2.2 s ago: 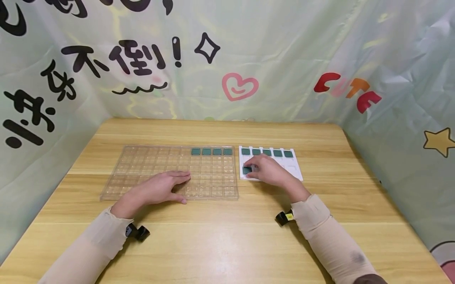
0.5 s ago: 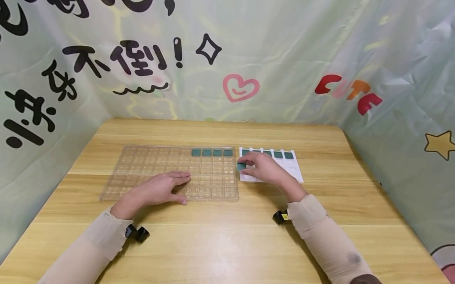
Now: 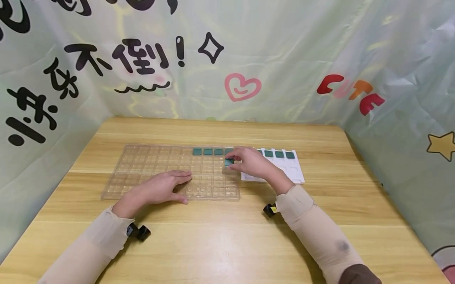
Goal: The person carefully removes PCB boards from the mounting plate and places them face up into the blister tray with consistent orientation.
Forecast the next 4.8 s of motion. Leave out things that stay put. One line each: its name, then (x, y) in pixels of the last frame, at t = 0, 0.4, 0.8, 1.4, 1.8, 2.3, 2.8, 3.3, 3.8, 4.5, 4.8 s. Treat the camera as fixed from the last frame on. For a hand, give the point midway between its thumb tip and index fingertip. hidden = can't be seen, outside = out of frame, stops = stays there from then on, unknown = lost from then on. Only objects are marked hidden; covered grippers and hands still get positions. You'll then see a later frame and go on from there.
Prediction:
green square PCB board: (229, 163) (219, 160) (211, 157) (201, 150) (191, 149) (186, 150) stops
right hand: (230, 163) (219, 161) (212, 157) (202, 152) (193, 151) (188, 151) (191, 151) (198, 151) (214, 151) (238, 155) (247, 155)

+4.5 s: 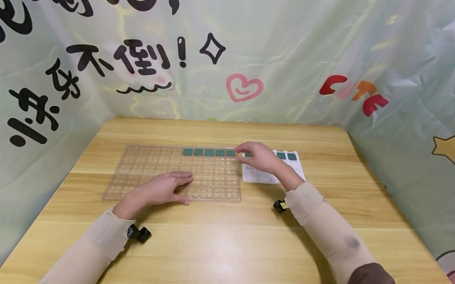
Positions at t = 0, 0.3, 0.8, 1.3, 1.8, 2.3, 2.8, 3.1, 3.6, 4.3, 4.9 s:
right hand: (239, 156) (248, 157) (263, 156) (275, 155) (284, 155) (291, 155) (294, 155) stops

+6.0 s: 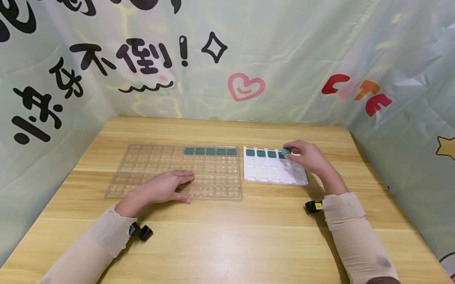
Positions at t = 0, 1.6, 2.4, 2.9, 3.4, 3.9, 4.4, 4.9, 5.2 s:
green square PCB board: (287, 151) (244, 153) (232, 159) stops
right hand: (289, 152) (245, 154) (232, 160) (234, 160) (247, 155) (264, 151) (282, 151) (286, 154) (285, 155)

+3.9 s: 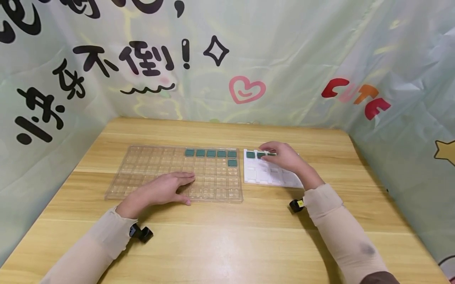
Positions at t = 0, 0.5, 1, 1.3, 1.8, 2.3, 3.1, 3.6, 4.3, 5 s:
green square PCB board: (283, 157) (283, 157) (283, 157) (283, 157) (283, 158) (283, 157) (283, 158) (283, 157) (283, 155) (269, 154)
right hand: (265, 153) (282, 153) (286, 156) (285, 157) (285, 157) (285, 158) (285, 158) (285, 158) (285, 155) (270, 156)

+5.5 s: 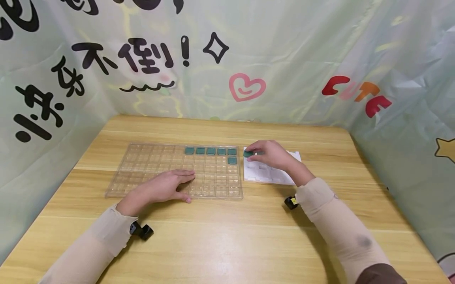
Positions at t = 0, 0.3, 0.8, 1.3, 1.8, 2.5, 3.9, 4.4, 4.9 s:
green square PCB board: (248, 154) (238, 155) (226, 159) (222, 160) stops
right hand: (251, 156) (241, 157) (228, 160) (223, 163) (226, 161) (247, 156) (272, 155) stops

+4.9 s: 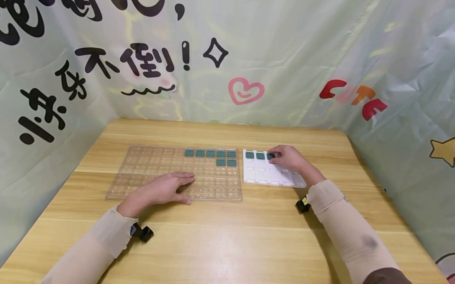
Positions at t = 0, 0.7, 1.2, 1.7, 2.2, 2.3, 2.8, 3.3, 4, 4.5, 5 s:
green square PCB board: (271, 156) (270, 155) (264, 152) (251, 153) (238, 155) (236, 156) (224, 158) (215, 161) (211, 161) stops
right hand: (272, 157) (272, 156) (266, 153) (251, 155) (239, 157) (236, 158) (225, 159) (216, 162) (210, 163) (218, 161) (231, 157)

